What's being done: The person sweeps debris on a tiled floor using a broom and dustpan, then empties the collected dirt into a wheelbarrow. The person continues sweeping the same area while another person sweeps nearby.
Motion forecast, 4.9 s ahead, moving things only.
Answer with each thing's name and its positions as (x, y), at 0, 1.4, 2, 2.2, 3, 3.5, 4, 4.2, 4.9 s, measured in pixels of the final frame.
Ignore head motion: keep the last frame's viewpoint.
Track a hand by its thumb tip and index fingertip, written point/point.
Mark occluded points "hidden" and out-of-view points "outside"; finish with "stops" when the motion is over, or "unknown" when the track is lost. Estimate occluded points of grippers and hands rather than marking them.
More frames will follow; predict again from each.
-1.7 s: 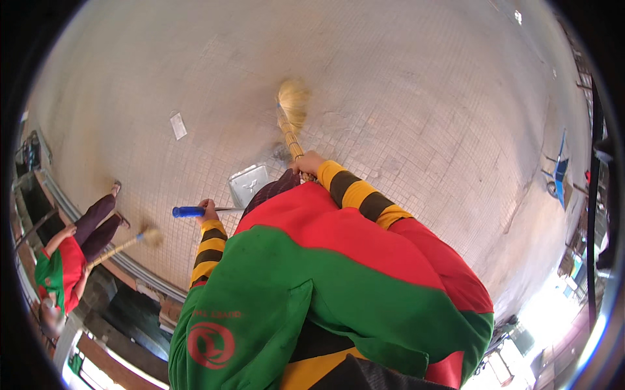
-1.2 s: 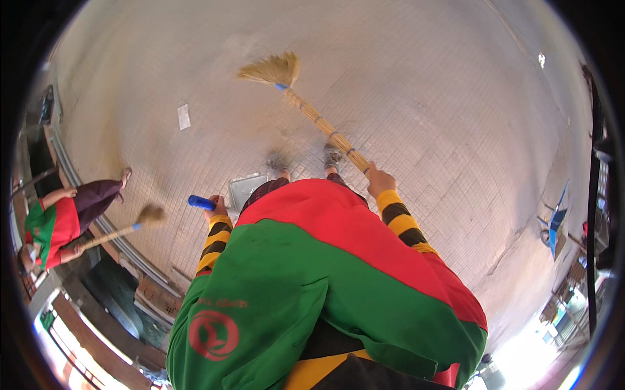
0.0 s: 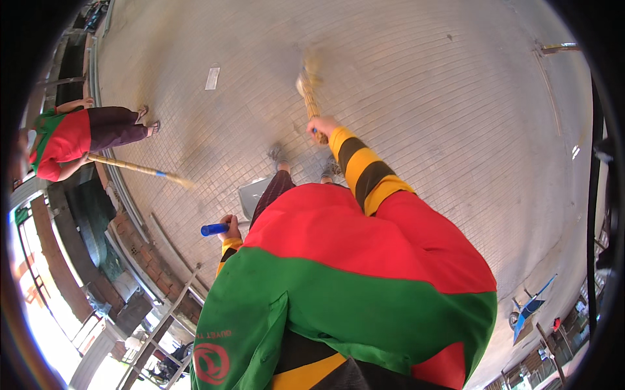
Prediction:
straw broom with bamboo-colored handle: (309, 96) (390, 130) (402, 139) (439, 201) (295, 37) (428, 122) (422, 95) (359, 40) (460, 144)
metal dustpan with blue-grip long handle: (248, 203) (247, 222) (237, 211) (261, 186) (265, 142) (268, 128) (282, 119) (284, 119) (287, 109)
left hand: (233, 215)/(230, 215) (248, 213)/(246, 209) (226, 196)/(224, 192) (228, 194)/(226, 192) (224, 156)/(222, 155) (234, 128)/(233, 126) (246, 129)/(244, 128) (251, 129)/(249, 128) (265, 116)/(262, 114)
right hand: (310, 130)/(312, 130) (366, 178)/(367, 178) (405, 243)/(411, 232) (411, 246)/(411, 244) (316, 92)/(318, 91) (406, 198)/(411, 197) (397, 128)/(401, 128) (363, 87)/(364, 90) (429, 189)/(430, 190)

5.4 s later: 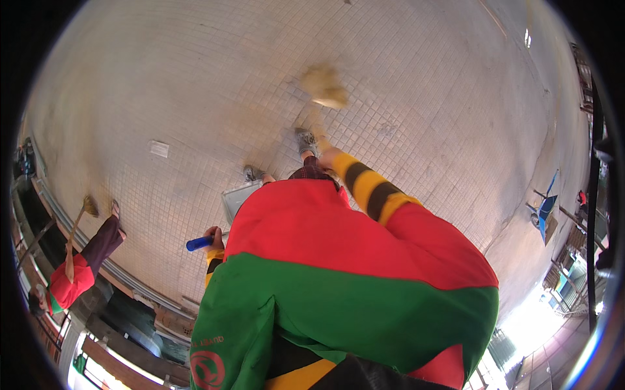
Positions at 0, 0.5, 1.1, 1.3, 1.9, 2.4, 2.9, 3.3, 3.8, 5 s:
straw broom with bamboo-colored handle: (321, 104) (234, 110) (414, 203) (424, 196) (331, 48) (271, 38) (316, 35) (187, 56) (138, 106) (162, 125)
metal dustpan with blue-grip long handle: (234, 205) (232, 204) (232, 197) (232, 195) (232, 187) (237, 177) (223, 178) (223, 162) (261, 136) (291, 104)
left hand: (218, 228)/(216, 227) (218, 219)/(216, 217) (245, 152)/(242, 149) (243, 155)/(240, 153) (226, 209)/(224, 208) (221, 208)/(220, 209) (222, 203)/(220, 205) (242, 178)/(241, 182) (282, 138)/(284, 142) (328, 100)/(332, 100)
right hand: (321, 164)/(325, 165) (333, 161)/(330, 147) (373, 229)/(374, 233) (387, 200)/(389, 201) (320, 103)/(322, 102) (338, 88)/(339, 74) (309, 45)/(313, 42) (206, 53)/(206, 50) (163, 72)/(161, 71) (167, 81)/(164, 84)

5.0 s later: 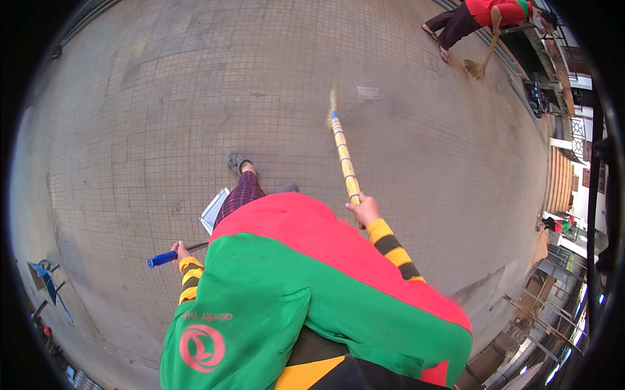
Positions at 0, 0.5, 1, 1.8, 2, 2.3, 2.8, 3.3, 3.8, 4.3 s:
straw broom with bamboo-colored handle: (342, 145) (333, 167) (361, 146) (214, 142) (211, 146) (215, 138) (264, 84) (322, 71) (363, 82) (299, 71)
metal dustpan with blue-grip long handle: (212, 215) (209, 219) (213, 214) (202, 223) (199, 219) (204, 217) (218, 196) (219, 158) (228, 145) (221, 138)
left hand: (180, 242)/(178, 242) (185, 234)/(184, 234) (189, 235)/(189, 236) (193, 228)/(191, 231) (192, 229)/(191, 232) (192, 225)/(191, 228) (188, 200)/(185, 205) (200, 175)/(195, 180) (185, 171)/(181, 172) (169, 160)/(163, 160)
right hand: (349, 207)/(356, 199) (364, 224)/(373, 212) (370, 194)/(374, 186) (253, 145)/(256, 149) (240, 148)/(246, 152) (246, 140)/(249, 145) (303, 87)/(307, 91) (360, 86)/(360, 94) (375, 119)/(372, 114) (310, 99)/(310, 98)

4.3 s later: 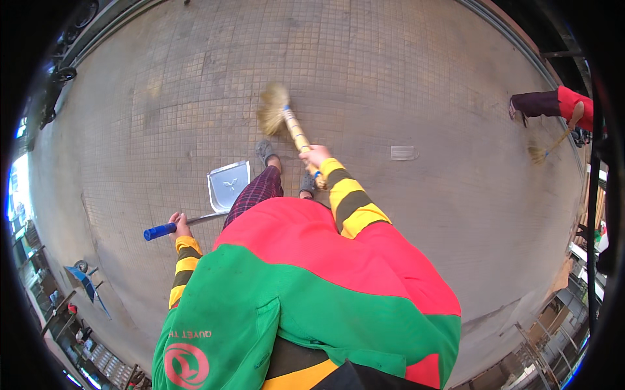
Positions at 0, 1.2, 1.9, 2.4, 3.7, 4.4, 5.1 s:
straw broom with bamboo-colored handle: (293, 126) (346, 181) (421, 217) (331, 114) (331, 298) (200, 293) (200, 302)
metal dustpan with blue-grip long handle: (226, 191) (232, 196) (227, 199) (237, 195) (242, 190) (268, 234) (302, 259)
left hand: (183, 214)/(178, 213) (188, 204)/(184, 202) (197, 206)/(194, 209) (196, 211)/(195, 214) (210, 175)/(205, 173) (289, 216)/(292, 212) (319, 218)/(330, 210)
right hand: (303, 157)/(305, 153) (359, 224)/(360, 217) (409, 267)/(413, 251) (336, 165)/(346, 157) (298, 304)/(301, 304) (136, 272)/(136, 271) (197, 278)/(194, 276)

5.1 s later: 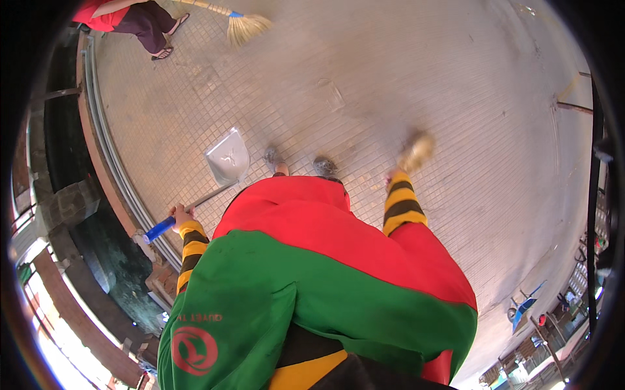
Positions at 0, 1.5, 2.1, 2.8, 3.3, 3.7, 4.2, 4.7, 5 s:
straw broom with bamboo-colored handle: (412, 156) (310, 131) (353, 176) (305, 100) (416, 176) (389, 124) (339, 91) (428, 80) (408, 61)
metal dustpan with blue-grip long handle: (227, 164) (216, 177) (209, 177) (215, 173) (227, 161) (237, 154) (245, 166) (260, 171) (259, 185)
left hand: (180, 204)/(174, 206) (174, 209)/(178, 206) (177, 195)/(180, 196) (176, 191)/(175, 194) (185, 178)/(187, 184) (183, 189)/(185, 195) (196, 204)/(201, 205) (219, 234)/(225, 235) (229, 254)/(235, 254)
right hand: (386, 177)/(387, 182) (312, 175)/(317, 172) (338, 222)/(341, 223) (316, 159)/(321, 159) (384, 216)/(387, 218) (369, 165)/(370, 164) (371, 143)/(372, 137) (424, 118)/(428, 119) (402, 90)/(404, 92)

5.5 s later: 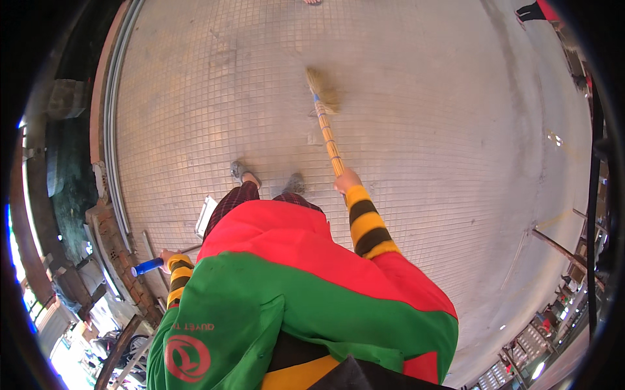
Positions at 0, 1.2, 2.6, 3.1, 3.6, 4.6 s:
straw broom with bamboo-colored handle: (323, 119) (348, 178) (180, 32) (278, 36) (295, 43) (314, 29)
metal dustpan with blue-grip long handle: (205, 219) (202, 210) (152, 149) (152, 81) (196, 14) outside
left hand: (163, 253)/(168, 255) (176, 240)/(174, 237) (124, 159)/(121, 161) (117, 93)/(114, 93) (169, 7)/(167, 7) outside
right hand: (340, 184)/(343, 178) (347, 260)/(356, 250) (178, 57)/(182, 62) (260, 65)/(260, 71) (253, 62)/(251, 68) (281, 39)/(275, 43)

